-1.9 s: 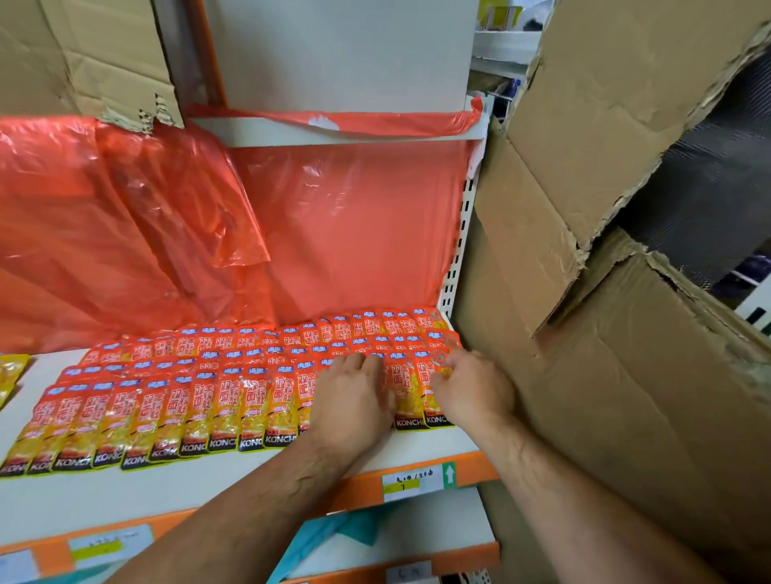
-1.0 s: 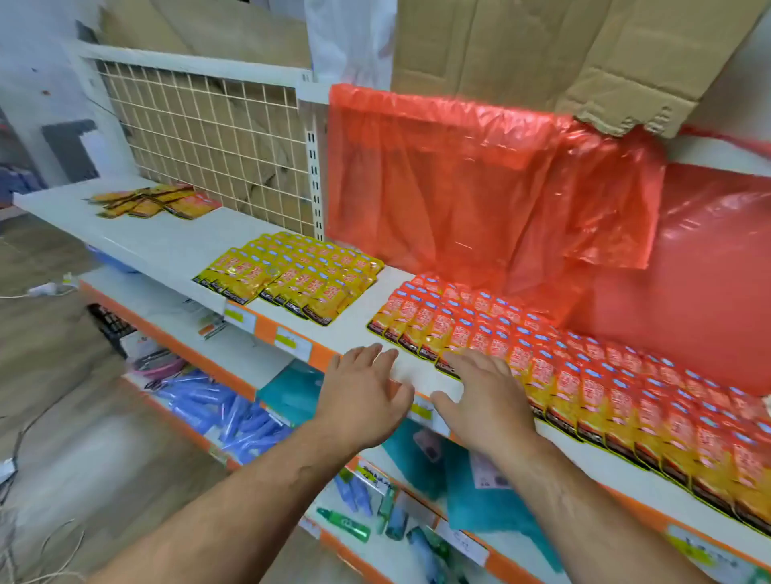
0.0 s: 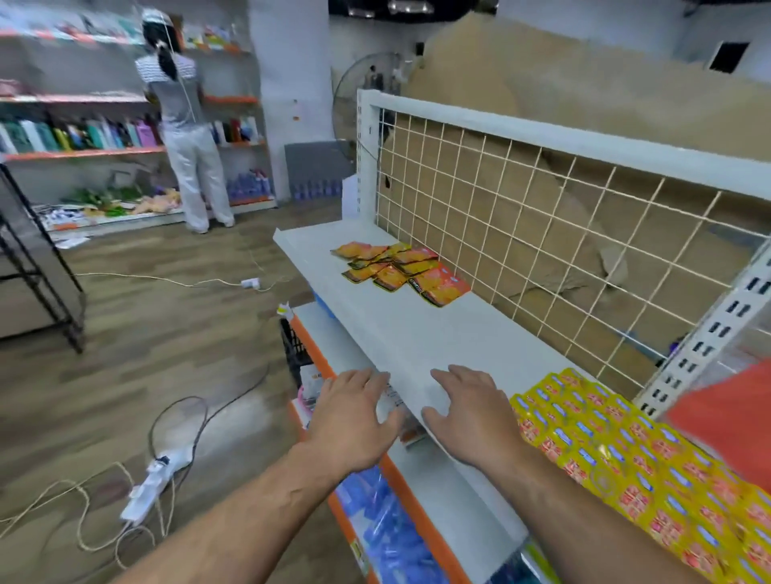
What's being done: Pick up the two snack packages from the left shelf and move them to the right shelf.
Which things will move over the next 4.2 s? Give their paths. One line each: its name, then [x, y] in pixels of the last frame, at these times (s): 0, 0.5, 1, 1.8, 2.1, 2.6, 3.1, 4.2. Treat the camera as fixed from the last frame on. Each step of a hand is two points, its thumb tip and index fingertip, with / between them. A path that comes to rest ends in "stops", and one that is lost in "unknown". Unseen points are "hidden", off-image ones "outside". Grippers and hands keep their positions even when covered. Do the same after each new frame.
red-orange snack packet: [351, 250] [351, 250] [351, 250] [345, 250] [339, 243] [334, 260] [368, 306] outside
red-orange snack packet: [371, 253] [371, 253] [371, 253] [365, 240] [357, 236] [354, 265] [393, 316] outside
left hand: [403, 410]/[388, 378] [363, 305]/[354, 290] [337, 252]/[341, 244] [337, 247]/[337, 249] [330, 246]/[331, 246] [334, 270]/[331, 262] [364, 319]/[363, 311] outside
right hand: [425, 407]/[434, 368] [371, 304]/[381, 283] [352, 251]/[361, 255] [364, 248]/[373, 250] [361, 243]/[362, 241] [359, 273]/[368, 271] [400, 330]/[405, 334] outside

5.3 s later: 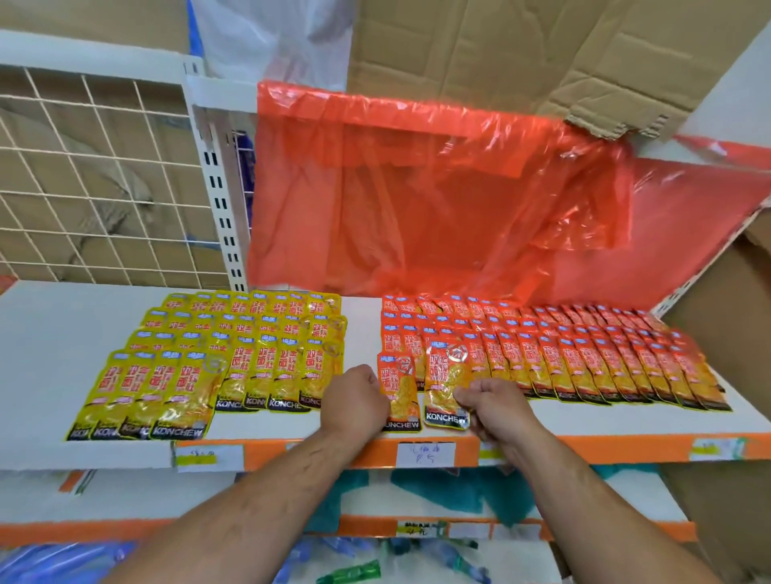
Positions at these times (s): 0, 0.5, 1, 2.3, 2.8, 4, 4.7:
red-orange snack packet: [447, 384] [435, 393] [432, 394] [404, 412] stops
left hand: [376, 397]/[377, 397] [390, 400]/[380, 398] [392, 391]/[381, 392] [171, 480]/[161, 443] outside outside outside
right hand: [453, 389]/[465, 401] [442, 395]/[454, 407] [435, 399]/[458, 409] [226, 457]/[223, 406] outside outside outside

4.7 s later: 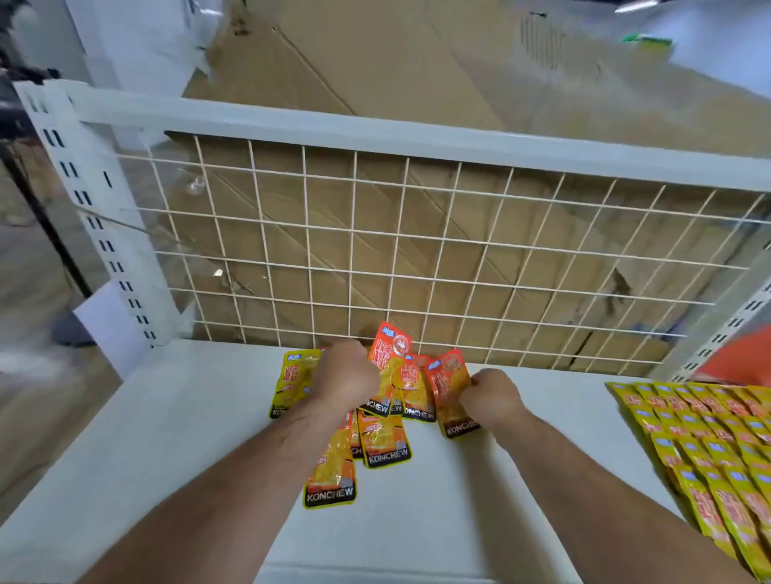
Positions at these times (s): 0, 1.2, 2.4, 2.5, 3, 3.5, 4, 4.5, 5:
red-orange snack packet: [385, 367] outside outside outside outside stops
red-orange snack packet: [452, 393] outside outside outside outside outside outside outside hidden
left hand: [365, 369]/[362, 373] outside outside outside outside outside outside outside outside
right hand: [461, 397]/[463, 401] outside outside outside outside outside outside outside outside

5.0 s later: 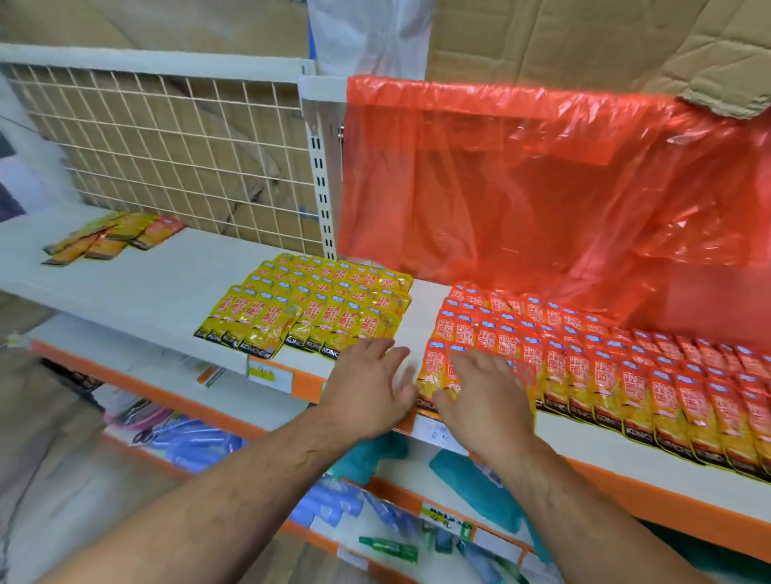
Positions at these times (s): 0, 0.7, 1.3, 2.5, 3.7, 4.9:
yellow snack packet: [72, 241] [72, 241] [72, 241] [73, 234] [108, 300] [279, 318]
yellow snack packet: [131, 225] [131, 225] [131, 225] [128, 224] [130, 311] [310, 334]
left hand: [411, 381]/[403, 358] [148, 351]/[149, 330] [56, 307]/[60, 301] [64, 236]/[52, 230] [102, 305]/[91, 298] [274, 317]/[265, 312]
right hand: [439, 386]/[453, 352] [176, 353]/[194, 319] [87, 299]/[101, 277] [108, 228]/[125, 228] [128, 312]/[119, 314] [311, 336]/[314, 341]

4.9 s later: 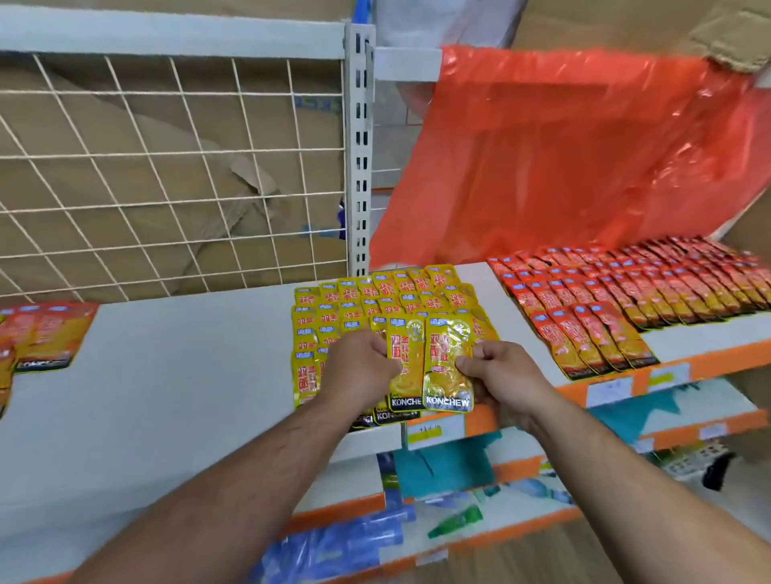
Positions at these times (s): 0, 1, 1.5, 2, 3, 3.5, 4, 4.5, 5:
left hand: [398, 364]/[387, 363] [406, 368]/[389, 366] [388, 374]/[377, 366] [384, 384]/[373, 371] [352, 429]/[323, 417] [108, 479]/[61, 439] outside outside outside
right hand: [455, 363]/[486, 366] [455, 359]/[492, 373] [451, 366]/[475, 366] [443, 364]/[466, 367] [379, 414]/[367, 379] [152, 462]/[139, 408] outside outside/[9, 354] outside/[4, 365]

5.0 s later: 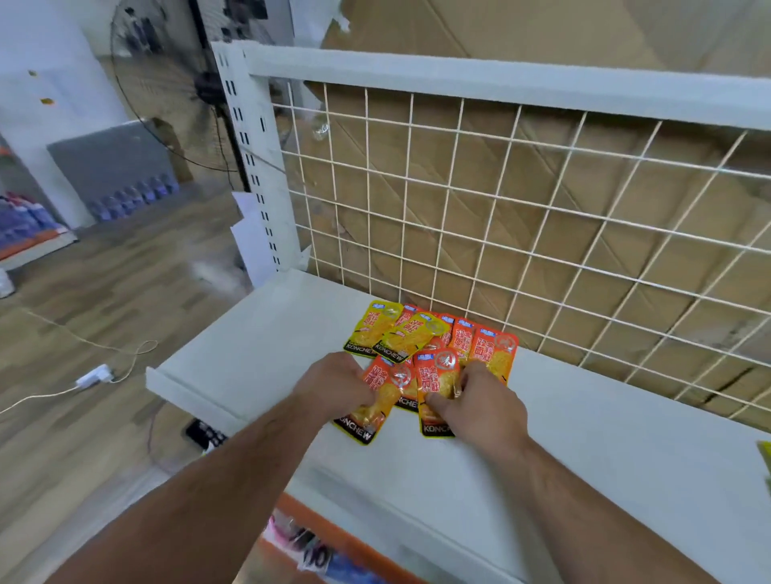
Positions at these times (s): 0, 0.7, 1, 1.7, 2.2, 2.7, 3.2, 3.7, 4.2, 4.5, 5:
red-orange snack packet: [375, 399] [395, 437] [480, 495] outside hidden hidden hidden outside outside outside outside
red-orange snack packet: [437, 391] [472, 466] [538, 567] hidden hidden hidden hidden hidden hidden outside outside
left hand: [375, 398]/[359, 387] [378, 441]/[378, 428] [457, 494]/[463, 485] outside unknown
right hand: [430, 389]/[461, 382] [481, 492]/[487, 491] outside unknown

